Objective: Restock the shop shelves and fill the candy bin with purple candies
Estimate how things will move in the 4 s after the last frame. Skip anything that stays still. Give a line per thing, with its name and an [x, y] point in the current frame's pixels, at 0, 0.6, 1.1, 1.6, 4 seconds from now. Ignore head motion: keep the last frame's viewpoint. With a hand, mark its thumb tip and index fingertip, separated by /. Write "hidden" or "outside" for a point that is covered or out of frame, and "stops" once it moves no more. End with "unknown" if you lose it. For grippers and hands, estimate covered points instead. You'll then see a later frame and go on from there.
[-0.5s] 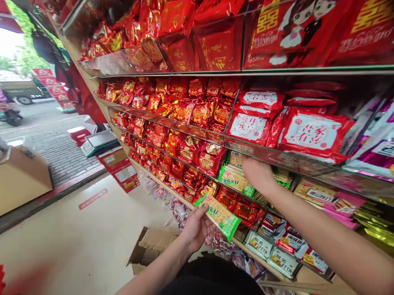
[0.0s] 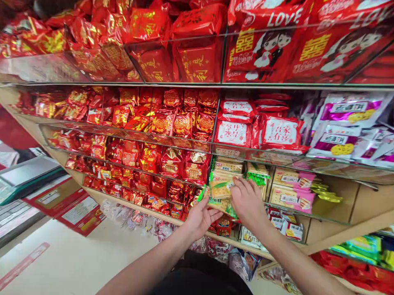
green cracker packet: [219, 203] [214, 203] [217, 206] [210, 210] [204, 209]
green cracker packet: [222, 188] [228, 205] [251, 201] [225, 216] hidden
left hand: [209, 195]/[217, 195] [213, 196]/[221, 195] [212, 204]/[217, 203] [211, 218]/[209, 205] [203, 210]/[199, 202]
right hand: [234, 193]/[230, 189] [229, 218]/[234, 196] [245, 207]/[255, 204] [227, 214]/[222, 212] [231, 172]/[229, 171]

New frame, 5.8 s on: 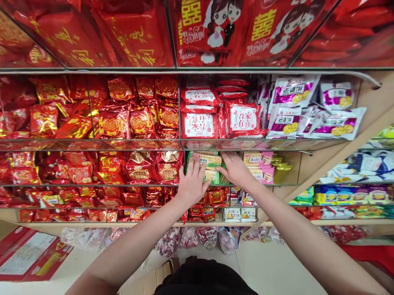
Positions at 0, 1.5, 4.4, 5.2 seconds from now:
left hand: [211, 179]/[208, 162] [224, 172]/[228, 160] outside outside
right hand: [216, 168]/[221, 151] [235, 188]/[231, 175] outside outside

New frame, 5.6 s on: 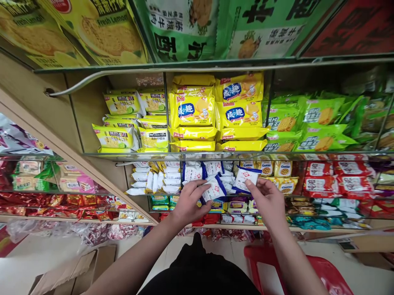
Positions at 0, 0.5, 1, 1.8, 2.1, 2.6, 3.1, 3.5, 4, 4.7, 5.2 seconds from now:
white and blue snack packet: [212, 189] [208, 194] [198, 207] [190, 206] [194, 194] [194, 181] [205, 197] [212, 201] [215, 183] [211, 183] [207, 179]
white and blue snack packet: [247, 179] [229, 196] [223, 205] [210, 206] [225, 190] [232, 171] [239, 178] [231, 187] [228, 167] stops
left hand: [210, 200]/[211, 185] [216, 206]/[206, 187] [202, 205]/[200, 199] [205, 217]/[194, 201] [207, 201]/[198, 189] [201, 187]/[198, 178] [208, 202]/[210, 196] [217, 209]/[221, 195] [220, 191]/[222, 177] [214, 191]/[217, 173] [208, 189]/[208, 173]
right hand: [248, 182]/[251, 181] [233, 198]/[230, 195] [228, 207]/[227, 198] [211, 213]/[211, 206] [228, 195]/[236, 187] [235, 174]/[244, 170] [242, 180]/[250, 170] [239, 188]/[245, 183] [232, 170]/[227, 165] [225, 168]/[222, 168] [230, 182]/[223, 174]

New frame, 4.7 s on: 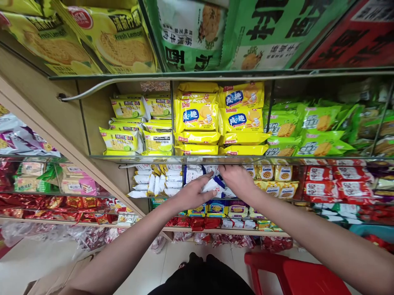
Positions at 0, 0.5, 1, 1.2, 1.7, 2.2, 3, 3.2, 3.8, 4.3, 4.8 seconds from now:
white and blue snack packet: [213, 186] [210, 182] [197, 179] hidden hidden hidden hidden hidden hidden hidden hidden
white and blue snack packet: [229, 170] [228, 170] [225, 174] [215, 173] [217, 173] [217, 173] [217, 173] [217, 173] hidden hidden hidden
white and blue snack packet: hidden hidden hidden hidden hidden hidden hidden hidden [238, 184] [238, 201] [223, 190]
left hand: [217, 194]/[219, 176] [211, 192]/[210, 176] [200, 183]/[202, 170] [210, 195]/[211, 175] [214, 198]/[211, 175] [213, 192]/[216, 174] [217, 195]/[222, 179] [219, 195]/[225, 178] [215, 189]/[221, 175] [216, 193]/[223, 174] [213, 191]/[226, 174]
right hand: [227, 171]/[223, 171] [232, 185]/[225, 177] [227, 177]/[231, 167] [221, 175]/[219, 165] [215, 196]/[222, 174] [218, 194]/[219, 176] [230, 205]/[226, 191] [233, 198]/[227, 184] [243, 188]/[236, 182] [242, 202]/[235, 196] [231, 194]/[219, 191]

